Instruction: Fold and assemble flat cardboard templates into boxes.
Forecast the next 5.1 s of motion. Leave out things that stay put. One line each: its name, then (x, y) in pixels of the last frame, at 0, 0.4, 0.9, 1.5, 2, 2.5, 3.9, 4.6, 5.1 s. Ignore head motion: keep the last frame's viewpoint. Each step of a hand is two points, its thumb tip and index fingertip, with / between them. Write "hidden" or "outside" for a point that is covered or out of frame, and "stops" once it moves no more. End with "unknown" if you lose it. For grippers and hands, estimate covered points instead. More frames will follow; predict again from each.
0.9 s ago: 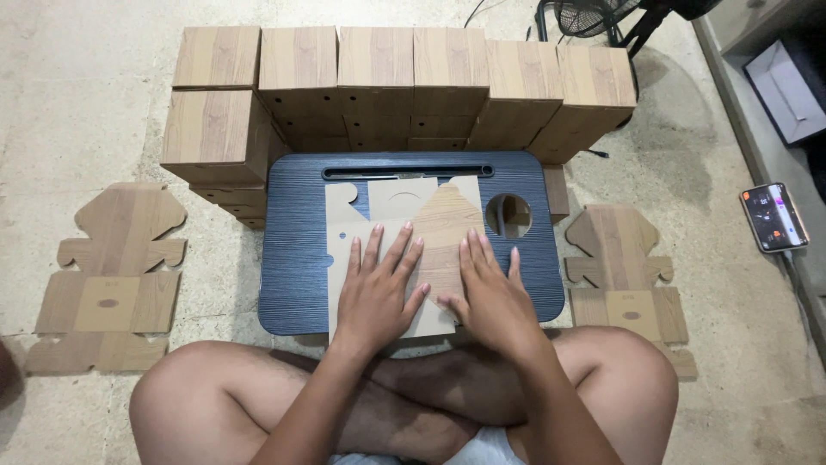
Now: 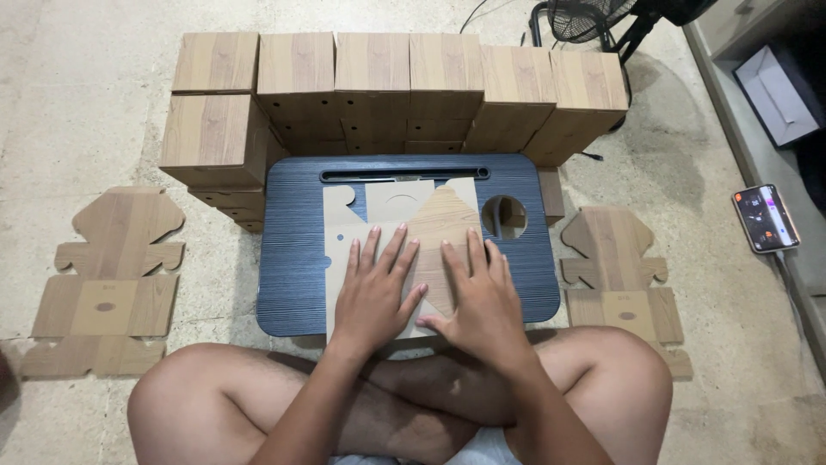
flat wood-grain cardboard box template: (409, 260) (409, 261) (429, 251) (411, 254) (408, 255) (407, 256) (405, 265) stops
left hand: (427, 286)/(416, 241) (407, 281)/(379, 239) (398, 288)/(372, 242) (381, 264)/(353, 222) (419, 290)/(406, 249) (416, 289)/(403, 249) (453, 300)/(426, 245) (448, 299)/(442, 258) (449, 300)/(442, 256)
right hand: (420, 325)/(445, 244) (428, 305)/(451, 235) (556, 267)/(551, 230) (381, 314)/(397, 270) (428, 309)/(448, 257) (428, 313)/(449, 261) (465, 267)/(467, 242) (461, 312)/(462, 269) (468, 306)/(480, 304)

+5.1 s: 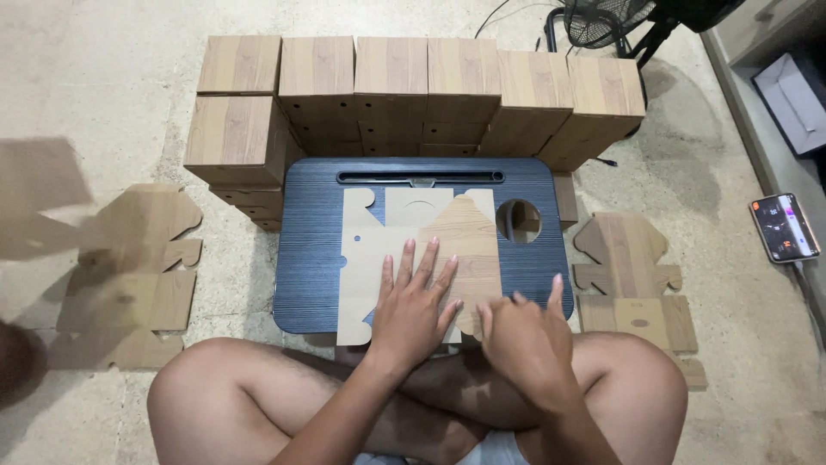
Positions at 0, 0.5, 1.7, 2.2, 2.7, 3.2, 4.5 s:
left hand: (462, 303)/(456, 259) (368, 262)/(356, 239) (457, 311)/(417, 265) (457, 309)/(404, 253) (466, 336)/(406, 276) (451, 280)/(399, 233) (435, 289)/(396, 229)
right hand: (481, 309)/(492, 308) (444, 293)/(455, 246) (429, 298)/(425, 256) (423, 298)/(423, 254) (419, 296)/(423, 254) (422, 297)/(421, 256) (434, 316)/(437, 248)

